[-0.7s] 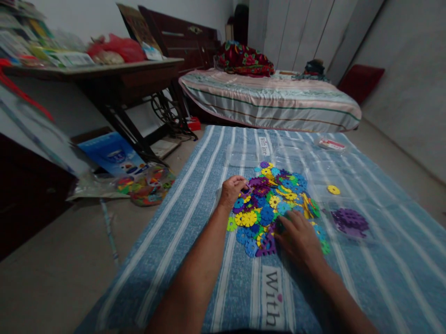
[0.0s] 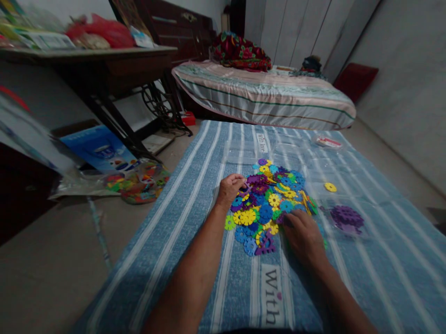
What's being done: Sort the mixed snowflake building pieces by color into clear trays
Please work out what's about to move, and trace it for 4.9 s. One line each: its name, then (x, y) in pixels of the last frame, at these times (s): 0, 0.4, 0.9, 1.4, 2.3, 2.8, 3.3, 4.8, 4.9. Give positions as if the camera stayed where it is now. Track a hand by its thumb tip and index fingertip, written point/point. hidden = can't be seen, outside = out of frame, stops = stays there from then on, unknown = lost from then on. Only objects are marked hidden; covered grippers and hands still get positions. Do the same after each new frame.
small purple building piece: hidden (283, 214) (305, 212) hidden hidden hidden hidden hidden hidden
purple notched building piece: (265, 244) (265, 244) (265, 244) (265, 244) (266, 241) (286, 236) hidden hidden hidden
purple square frame piece: (243, 188) (244, 187) (244, 187) (244, 187) (244, 186) (244, 186) (244, 185) (266, 194) (272, 198)
left hand: (246, 181)/(244, 181) (246, 180)/(244, 180) (248, 179)/(245, 180) (248, 179)/(245, 179) (248, 179)/(245, 179) (248, 177)/(245, 179) (248, 177)/(244, 178) (270, 187)/(270, 192) (274, 190)/(274, 194)
right hand: (286, 225)/(284, 218) (291, 222)/(288, 219) (311, 219)/(309, 216) (317, 223)/(316, 220) (275, 242)/(270, 231) (302, 237)/(301, 239) (333, 224)/(329, 224) (285, 216)/(283, 213) (284, 212)/(283, 208)

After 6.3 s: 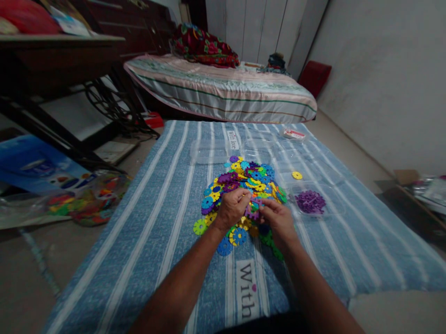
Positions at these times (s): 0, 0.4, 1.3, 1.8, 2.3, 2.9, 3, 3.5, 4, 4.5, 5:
purple square frame piece: (254, 209) (255, 208) (259, 211) (260, 214) (262, 218) (262, 220) (262, 220) (262, 220) (258, 217) stops
left hand: (252, 196)/(253, 199) (251, 195)/(255, 198) (255, 198)/(256, 203) (260, 202)/(257, 205) (262, 207)/(258, 208) (264, 209)/(259, 209) (264, 208)/(260, 209) (264, 209)/(261, 208) (258, 203)/(257, 206) (257, 202)/(257, 207) (258, 201)/(255, 202)
right hand: (258, 207)/(258, 204) (261, 206)/(258, 202) (264, 207)/(261, 202) (263, 208)/(261, 205) (261, 211)/(261, 207) (261, 212)/(261, 207) (261, 212)/(261, 207) (261, 213)/(262, 206) (264, 214)/(264, 206) stops

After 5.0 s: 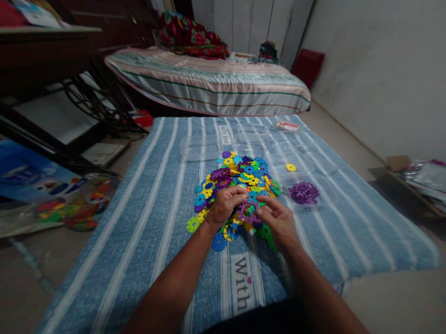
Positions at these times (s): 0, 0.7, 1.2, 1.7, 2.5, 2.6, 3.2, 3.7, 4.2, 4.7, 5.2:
purple square frame piece: (247, 212) (244, 212) (243, 212) (243, 212) (245, 213) (245, 213) (257, 206) (305, 190) (300, 196) stops
left hand: (250, 196)/(247, 198) (249, 195)/(247, 198) (249, 195)/(248, 197) (249, 195)/(247, 198) (249, 196)/(247, 198) (249, 195)/(247, 198) (247, 194)/(247, 197) (242, 191)/(241, 193) (228, 183)/(228, 184) (207, 176)/(207, 177) (198, 177)/(199, 179)
right hand: (255, 210)/(257, 201) (252, 215)/(254, 202) (252, 216)/(253, 203) (251, 217)/(253, 204) (253, 216)/(254, 206) (253, 216)/(255, 205) (263, 209)/(265, 198) (308, 188)/(313, 181) (286, 203)/(282, 199) (250, 211)/(247, 209) (224, 214)/(221, 212)

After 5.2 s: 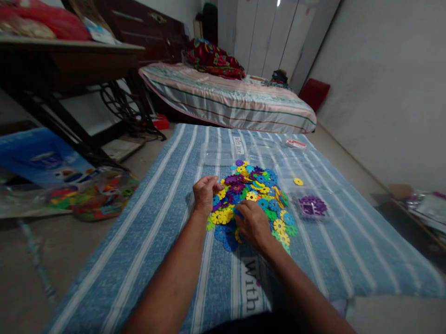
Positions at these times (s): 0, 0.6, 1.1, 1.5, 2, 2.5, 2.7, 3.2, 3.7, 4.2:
purple square frame piece: hidden (228, 202) (236, 205) (239, 206) (242, 209) (243, 213) (243, 213) (250, 208) stops
left hand: (218, 178)/(217, 180) (214, 179)/(213, 181) (232, 183)/(231, 187) (245, 195)/(242, 197) (247, 198)/(244, 197) (248, 200)/(245, 199) (249, 201)/(245, 199) (248, 196)/(242, 207) stops
right hand: (238, 214)/(234, 213) (231, 209)/(227, 210) (245, 214)/(238, 211) (249, 215)/(244, 205) (250, 215)/(251, 203) (249, 216)/(250, 207) (249, 217)/(247, 210) (253, 209)/(252, 214) (257, 206)/(251, 213) (257, 207)/(251, 212)

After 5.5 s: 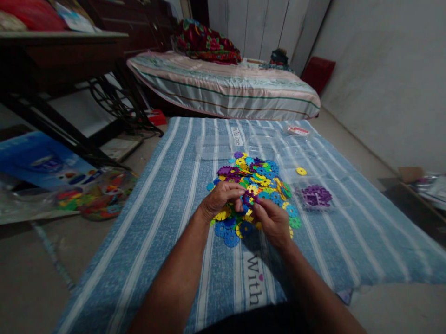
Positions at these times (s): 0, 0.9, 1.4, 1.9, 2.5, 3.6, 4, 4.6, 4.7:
purple square frame piece: (249, 203) (247, 207) (246, 207) (245, 207) (245, 206) (250, 206) (250, 207) (279, 190) (299, 183)
left hand: (246, 193)/(246, 198) (241, 202)/(248, 194) (240, 202)/(247, 195) (241, 201)/(246, 196) (241, 199)/(244, 196) (248, 196)/(239, 206) (249, 196)/(241, 206) (239, 184)/(239, 190) (235, 181)/(236, 186)
right hand: (254, 206)/(251, 205) (254, 214)/(248, 212) (254, 215)/(249, 213) (253, 216)/(249, 214) (252, 216)/(248, 213) (259, 205)/(255, 204) (259, 205)/(256, 205) (287, 193)/(286, 194) (304, 187)/(304, 186)

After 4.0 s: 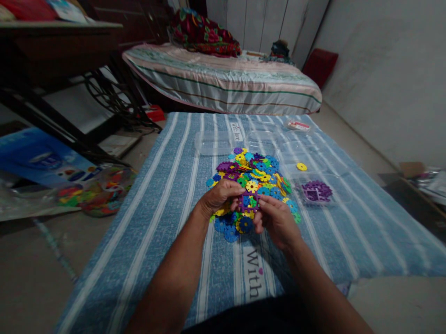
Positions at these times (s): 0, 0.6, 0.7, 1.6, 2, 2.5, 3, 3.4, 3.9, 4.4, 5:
purple square frame piece: (249, 202) (278, 186) (299, 178) (309, 189) hidden hidden hidden hidden hidden hidden hidden
purple toothed building piece: (226, 167) (226, 167) (226, 167) (226, 167) (226, 167) (225, 167) (230, 169) (240, 182) (250, 198) (267, 193) (310, 187)
left hand: (248, 192)/(240, 202) (238, 180)/(238, 185) (234, 177)/(235, 181) (225, 174)/(224, 173) (234, 184)/(233, 179) (230, 181)/(232, 180) (232, 176)/(235, 181) (239, 178)/(238, 186) (251, 186)/(244, 196) (241, 177)/(239, 183) (228, 175)/(231, 176)
right hand: (258, 201)/(255, 201) (287, 189)/(286, 190) (304, 182)/(304, 182) (264, 205)/(261, 204) (261, 207)/(258, 206) (260, 208)/(257, 207) (260, 208)/(257, 207) (261, 206)/(258, 205) (257, 197)/(256, 200) (274, 191)/(274, 196) (318, 183)/(317, 183)

